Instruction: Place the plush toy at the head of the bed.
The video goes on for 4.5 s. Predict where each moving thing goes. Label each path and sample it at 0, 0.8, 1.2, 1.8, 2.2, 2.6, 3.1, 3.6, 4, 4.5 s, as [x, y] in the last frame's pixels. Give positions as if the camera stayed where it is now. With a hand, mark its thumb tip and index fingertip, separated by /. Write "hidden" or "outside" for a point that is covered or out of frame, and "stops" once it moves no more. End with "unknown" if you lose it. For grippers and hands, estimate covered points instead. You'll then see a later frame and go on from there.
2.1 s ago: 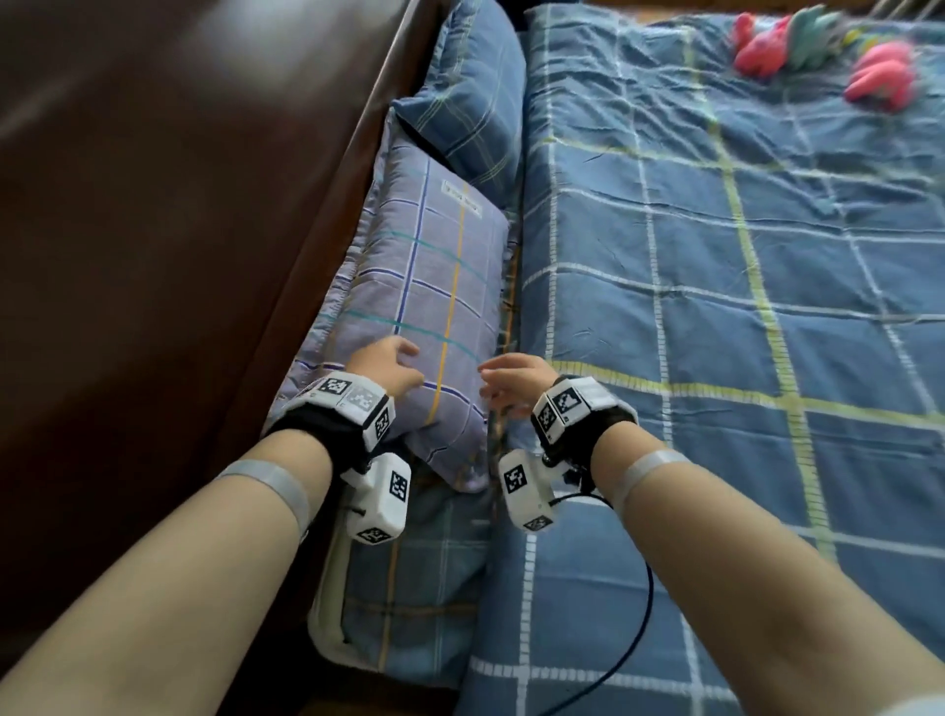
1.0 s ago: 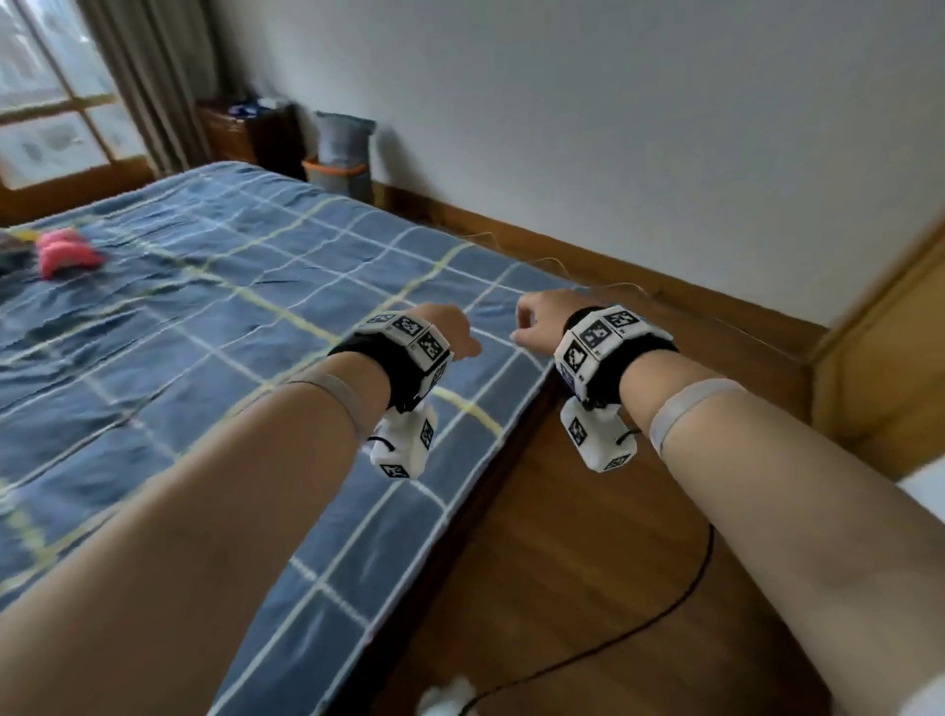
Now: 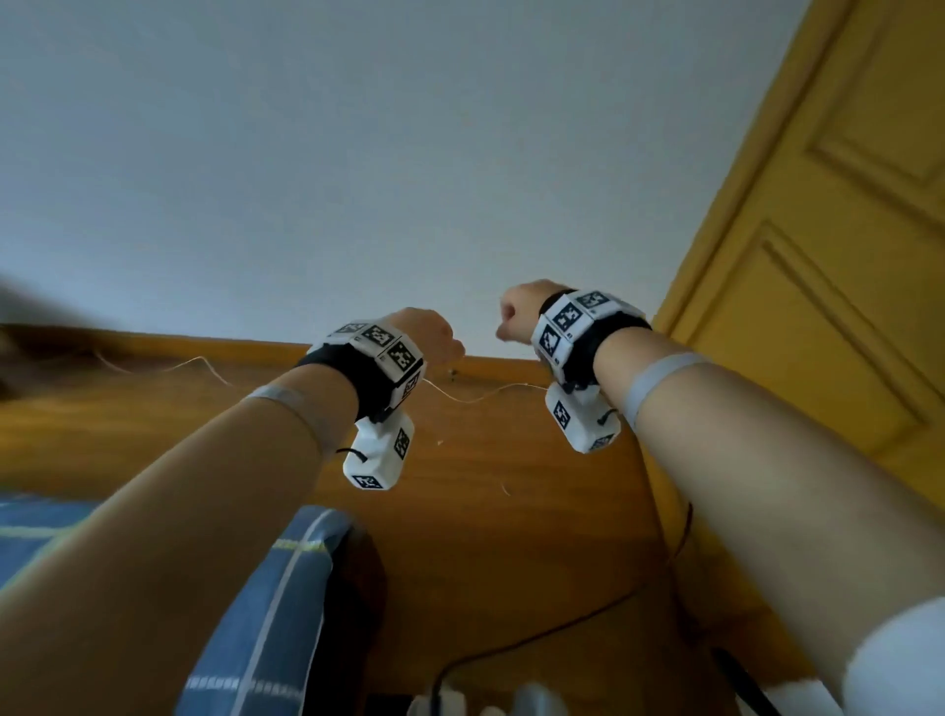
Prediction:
left hand: [462, 342]/[449, 345] [232, 170]/[225, 180] [45, 144]/[47, 162] outside outside outside outside outside unknown
right hand: [497, 328]/[510, 332] [250, 173]/[257, 175] [71, 144]/[76, 148] outside outside outside outside outside unknown

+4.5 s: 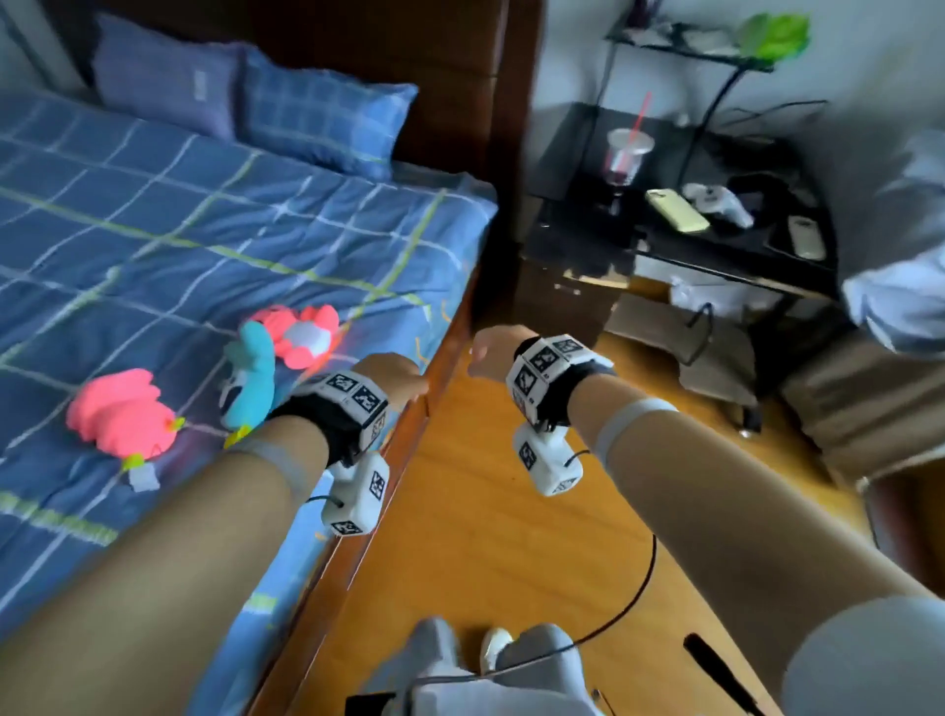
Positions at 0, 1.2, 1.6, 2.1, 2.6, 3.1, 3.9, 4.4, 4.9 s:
coral monster plush with purple ears: [298, 335] [287, 323] [297, 213] [384, 122] [420, 134] [424, 147] [427, 157] [432, 122] [429, 139]
teal doll plush with yellow ears: [248, 378] [245, 374] [236, 265] [314, 154] [386, 157] [389, 174] [388, 176] [431, 154] [467, 167]
left hand: [415, 389]/[406, 402] [258, 373]/[243, 373] [240, 285]/[242, 273] [310, 170]/[320, 162] [379, 172]/[392, 155] [383, 185]/[393, 172] [383, 184]/[393, 172] [416, 153]/[430, 142] [435, 162]/[419, 158]
right hand: [469, 364]/[477, 356] [318, 316]/[318, 319] [329, 226]/[332, 229] [395, 146]/[401, 152] [426, 158]/[432, 157] [425, 173]/[432, 170] [426, 177]/[436, 174] [437, 152]/[436, 156] [457, 161]/[468, 171]

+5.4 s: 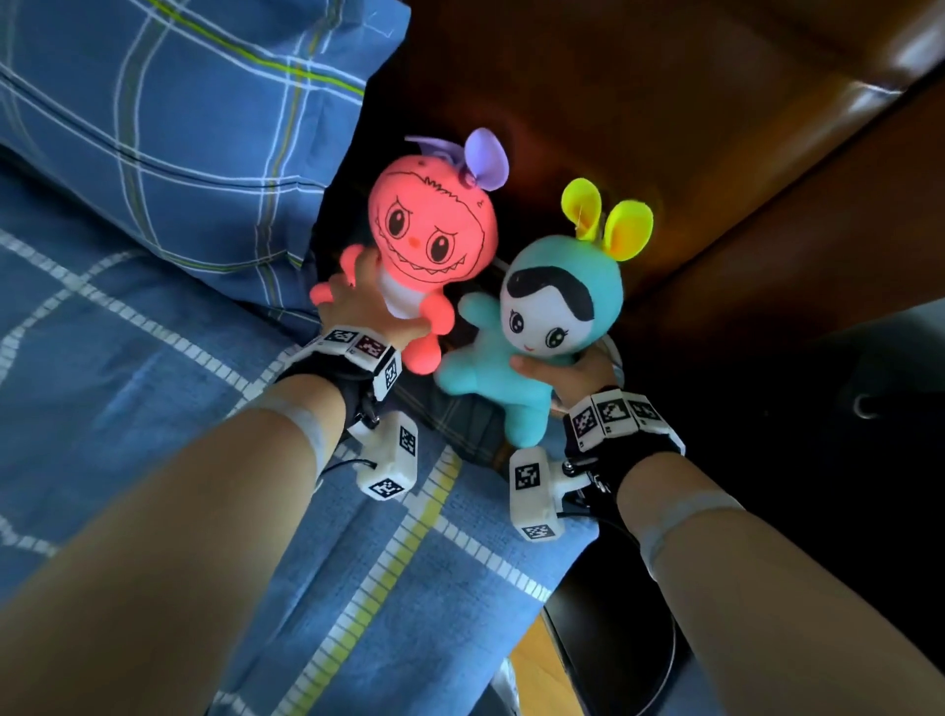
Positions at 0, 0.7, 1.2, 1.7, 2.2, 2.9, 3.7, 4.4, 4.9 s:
coral monster plush with purple ears: [418, 260] [401, 256] [378, 281] [378, 281] hidden hidden hidden hidden hidden
left hand: [433, 324]/[375, 256] [415, 337]/[345, 259] [79, 691]/[82, 687] outside outside outside unknown
right hand: [496, 359]/[524, 343] [521, 356]/[561, 332] [268, 619]/[290, 593] outside outside outside unknown

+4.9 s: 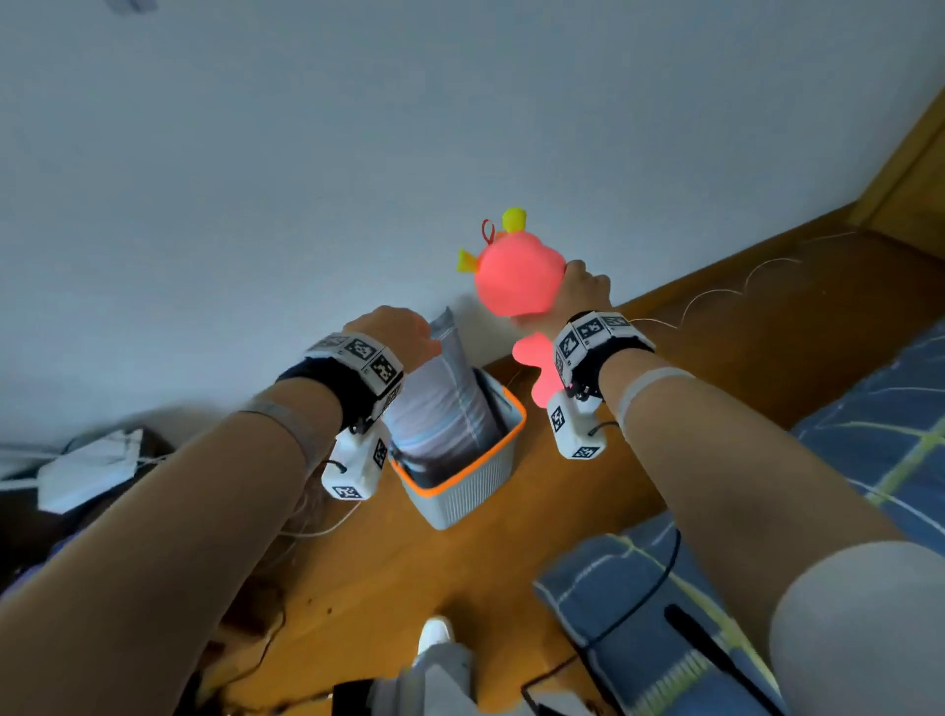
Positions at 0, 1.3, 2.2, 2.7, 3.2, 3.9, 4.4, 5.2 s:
pink plush with yellow horns: [526, 298] [863, 147] outside outside outside outside outside hidden
left hand: [434, 341]/[421, 351] [810, 149]/[795, 151] outside outside outside outside outside unknown
right hand: [508, 318]/[559, 282] [848, 151]/[896, 145] outside outside outside outside outside unknown

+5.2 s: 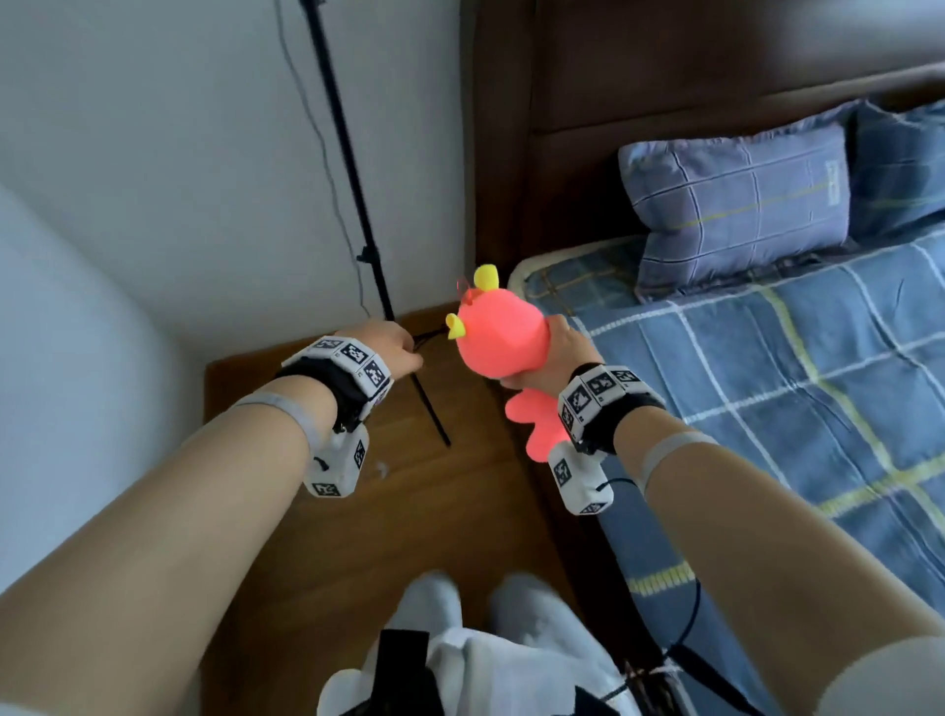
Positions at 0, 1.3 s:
pink plush with yellow horns: [511, 354] [592, 212]
left hand: [420, 357]/[399, 371] [592, 218]/[583, 209]
right hand: [502, 383]/[539, 330] [634, 299]/[634, 298]

